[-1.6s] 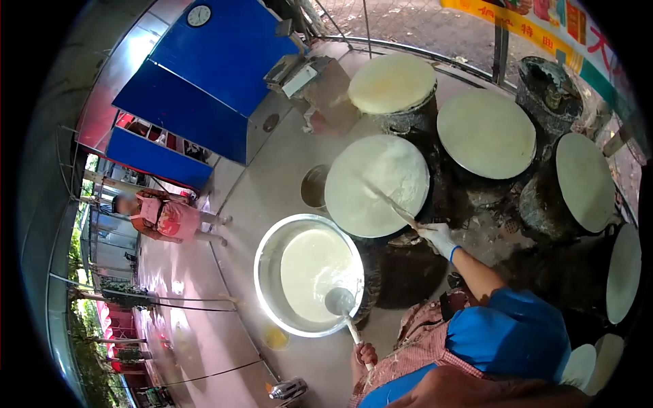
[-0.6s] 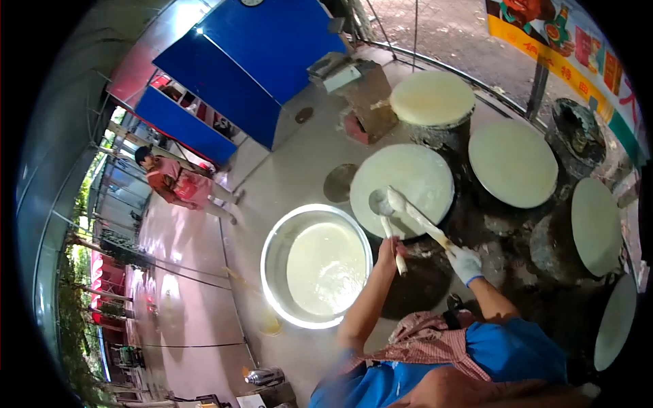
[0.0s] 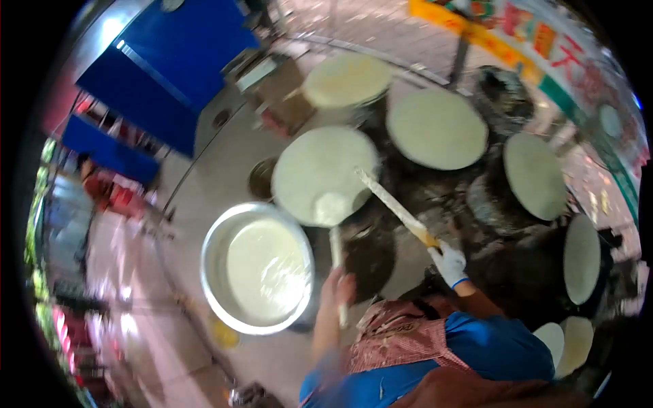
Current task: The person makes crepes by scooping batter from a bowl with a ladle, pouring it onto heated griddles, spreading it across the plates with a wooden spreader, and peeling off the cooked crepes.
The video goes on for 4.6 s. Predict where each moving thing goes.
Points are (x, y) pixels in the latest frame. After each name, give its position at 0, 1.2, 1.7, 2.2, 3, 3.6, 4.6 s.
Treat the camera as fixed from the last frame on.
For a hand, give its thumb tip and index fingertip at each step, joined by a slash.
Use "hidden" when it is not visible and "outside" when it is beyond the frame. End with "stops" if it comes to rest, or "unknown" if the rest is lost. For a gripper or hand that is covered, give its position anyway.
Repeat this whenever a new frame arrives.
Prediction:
metal ladle with pale handle: (336, 248) (398, 269) (385, 246) (390, 233) (370, 244) (350, 257) (240, 306)
long wooden spreader: (401, 212) (422, 168) (435, 39) (397, 16) (387, 40) (361, 57) (276, 272)
thin round crepe: (437, 129) (445, 124) (454, 77) (409, 70) (350, 69) (348, 81) (348, 81)
left hand: (336, 265)/(341, 283) (393, 283)/(401, 278) (389, 265)/(397, 259) (394, 252)/(402, 245) (377, 247)/(382, 238) (361, 278)/(366, 265) (240, 306)/(241, 318)
right hand: (430, 251)/(438, 244) (460, 163)/(459, 157) (478, 59)/(477, 55) (428, 14)/(426, 12) (385, 57)/(382, 59) (379, 74)/(383, 71) (309, 270)/(317, 259)

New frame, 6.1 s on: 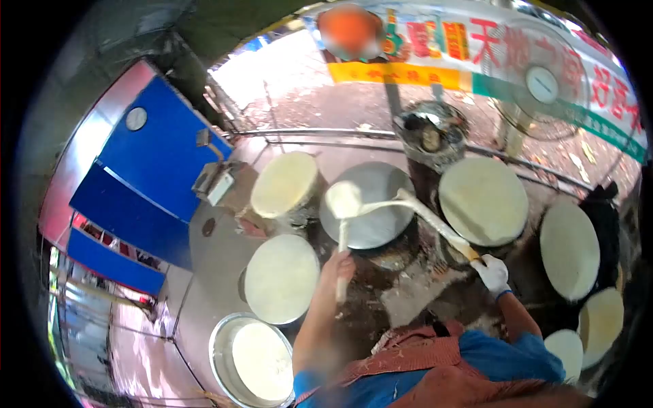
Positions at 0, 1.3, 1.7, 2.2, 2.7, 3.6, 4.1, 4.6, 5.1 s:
metal ladle with pale handle: (343, 233) (321, 257) (322, 255) (333, 292) (336, 302) (336, 314) (326, 330) (302, 338) (298, 338)
long wooden spreader: (439, 226) (364, 194) (374, 188) (370, 185) (367, 204) (378, 219) (412, 225) (380, 250) (394, 227)
left hand: (344, 251)/(345, 251) (323, 292)/(316, 276) (327, 290)/(317, 275) (349, 316)/(336, 307) (358, 318)/(345, 311) (362, 331)/(350, 325) (342, 352)/(333, 342) (308, 372)/(311, 363) (305, 368)/(306, 377)
right hand: (474, 264)/(479, 260) (380, 219)/(384, 216) (398, 208)/(398, 206) (394, 199)/(395, 201) (403, 205)/(404, 206) (415, 204)/(413, 205) (463, 210)/(465, 212) (400, 278)/(404, 273) (408, 251)/(410, 249)

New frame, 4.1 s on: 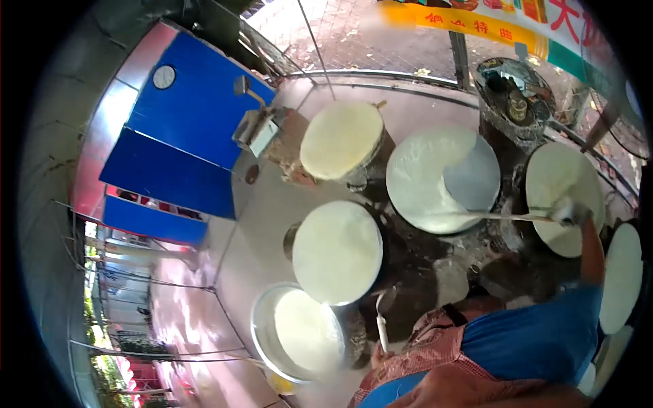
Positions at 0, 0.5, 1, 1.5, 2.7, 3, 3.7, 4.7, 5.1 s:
metal ladle with pale handle: (382, 321) (358, 340) (353, 340) (381, 322) (372, 315) (375, 310) (421, 214) (488, 312) (492, 323)
long wooden spreader: (495, 216) (458, 245) (481, 223) (467, 218) (479, 199) (505, 169) (490, 204) (593, 287) (559, 307)
left hand: (395, 348)/(387, 335) (359, 376)/(363, 363) (357, 369)/(356, 377) (378, 347)/(375, 357) (381, 335)/(377, 345) (383, 327)/(378, 337) (433, 225)/(427, 228) (468, 334)/(459, 347) (479, 336)/(470, 348)
right hand: (552, 215)/(552, 217) (474, 282)/(478, 274) (490, 255)/(491, 250) (476, 246)/(479, 243) (488, 229)/(487, 227) (509, 198)/(510, 194) (506, 243)/(509, 242) (579, 325)/(580, 326) (561, 353)/(571, 346)

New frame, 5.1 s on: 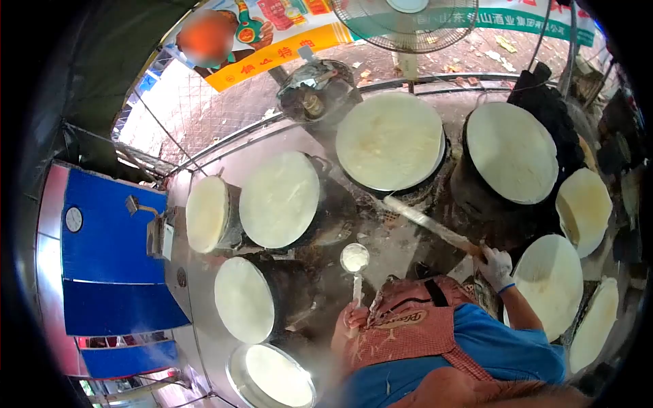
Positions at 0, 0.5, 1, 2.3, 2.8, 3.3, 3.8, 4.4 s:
metal ladle with pale handle: (357, 284) (350, 309) (321, 334) (280, 352) (269, 392) (296, 397) outside outside
long wooden spreader: (436, 227) (380, 210) (286, 121) (208, 176) (212, 319) (279, 382) outside (235, 393)
thin round crepe: (390, 142) (389, 140) (335, 103) (207, 215) stops
left hand: (354, 300)/(351, 313) (354, 322)/(362, 320) (330, 348)/(336, 344) (288, 350)/(289, 344) (282, 395)/(284, 392) (298, 396)/(300, 399) outside outside
right hand: (477, 260)/(485, 247) (421, 182)/(414, 174) (337, 77)/(336, 72) (221, 196)/(227, 192) (215, 295)/(213, 291) (279, 373)/(278, 363) (219, 399)/(212, 395) (261, 390)/(264, 383)

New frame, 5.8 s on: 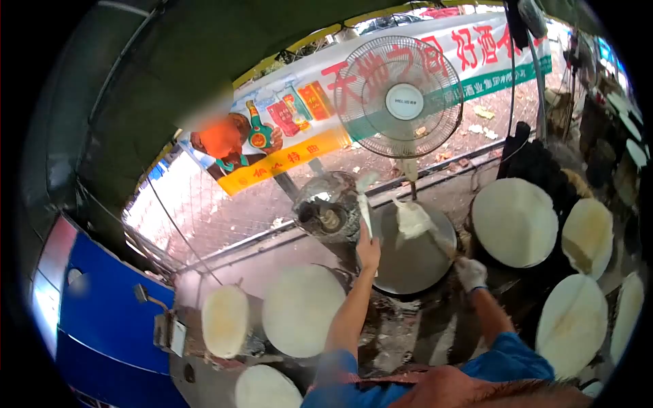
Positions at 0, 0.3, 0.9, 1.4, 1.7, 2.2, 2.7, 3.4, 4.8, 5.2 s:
metal ladle with pale handle: (366, 216) (362, 277) (352, 306) (358, 343) (365, 351) (364, 360) (362, 369) (357, 376) (362, 375) (383, 363)
long wooden spreader: (437, 240) (416, 232) (401, 243) (426, 234) (413, 247) (424, 210) (404, 230) (444, 269) (446, 253) (442, 224)
left hand: (374, 239)/(360, 219) (363, 307)/(356, 288) (360, 334)/(350, 320) (370, 368)/(362, 359) (380, 371)/(373, 362) (384, 378)/(376, 371) (386, 388)/(377, 380) (370, 402)/(364, 393) outside/(366, 404) (379, 390)/(381, 392)
right hand: (457, 266)/(459, 263) (434, 252)/(436, 247) (423, 266)/(424, 264) (449, 241)/(448, 242) (450, 250)/(448, 251) (439, 226)/(439, 228) (424, 230)/(425, 229) (486, 253)/(491, 255) (459, 279)/(459, 276) (458, 246)/(461, 242)

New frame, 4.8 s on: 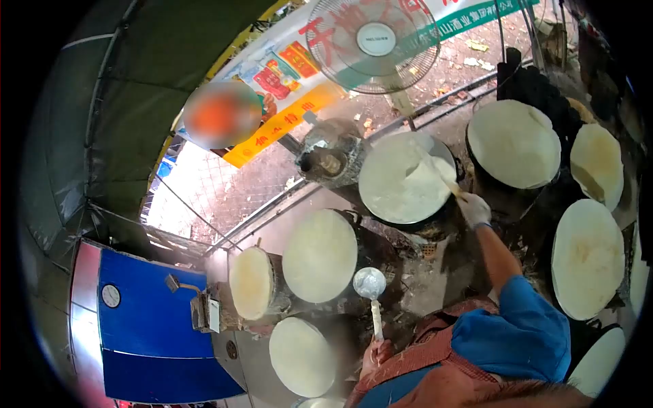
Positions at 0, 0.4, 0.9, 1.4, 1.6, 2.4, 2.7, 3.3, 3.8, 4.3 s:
metal ladle with pale handle: (375, 309) (395, 296) (374, 300) (368, 290) (367, 250) (399, 256) (426, 279) (548, 284) (570, 262) (553, 254)
long wooden spreader: (441, 175) (435, 150) (444, 158) (432, 164) (445, 168) (429, 220) (464, 249) (589, 296) (581, 298) (578, 282)
left hand: (377, 345)/(383, 340) (394, 325)/(397, 326) (378, 325)/(377, 334) (368, 307)/(369, 317) (366, 264)/(368, 274) (395, 268)/(391, 280) (416, 299)/(412, 312) (542, 291)/(533, 299) (568, 272)/(563, 276) (542, 260)/(536, 271)
right hand: (458, 201)/(459, 199) (456, 170)/(459, 165) (459, 195)/(458, 193) (455, 182)/(459, 183) (467, 187)/(473, 188) (467, 261)/(469, 249) (489, 302)/(497, 288) (567, 353)/(571, 346) (566, 343)/(567, 342) (564, 334)/(566, 332)

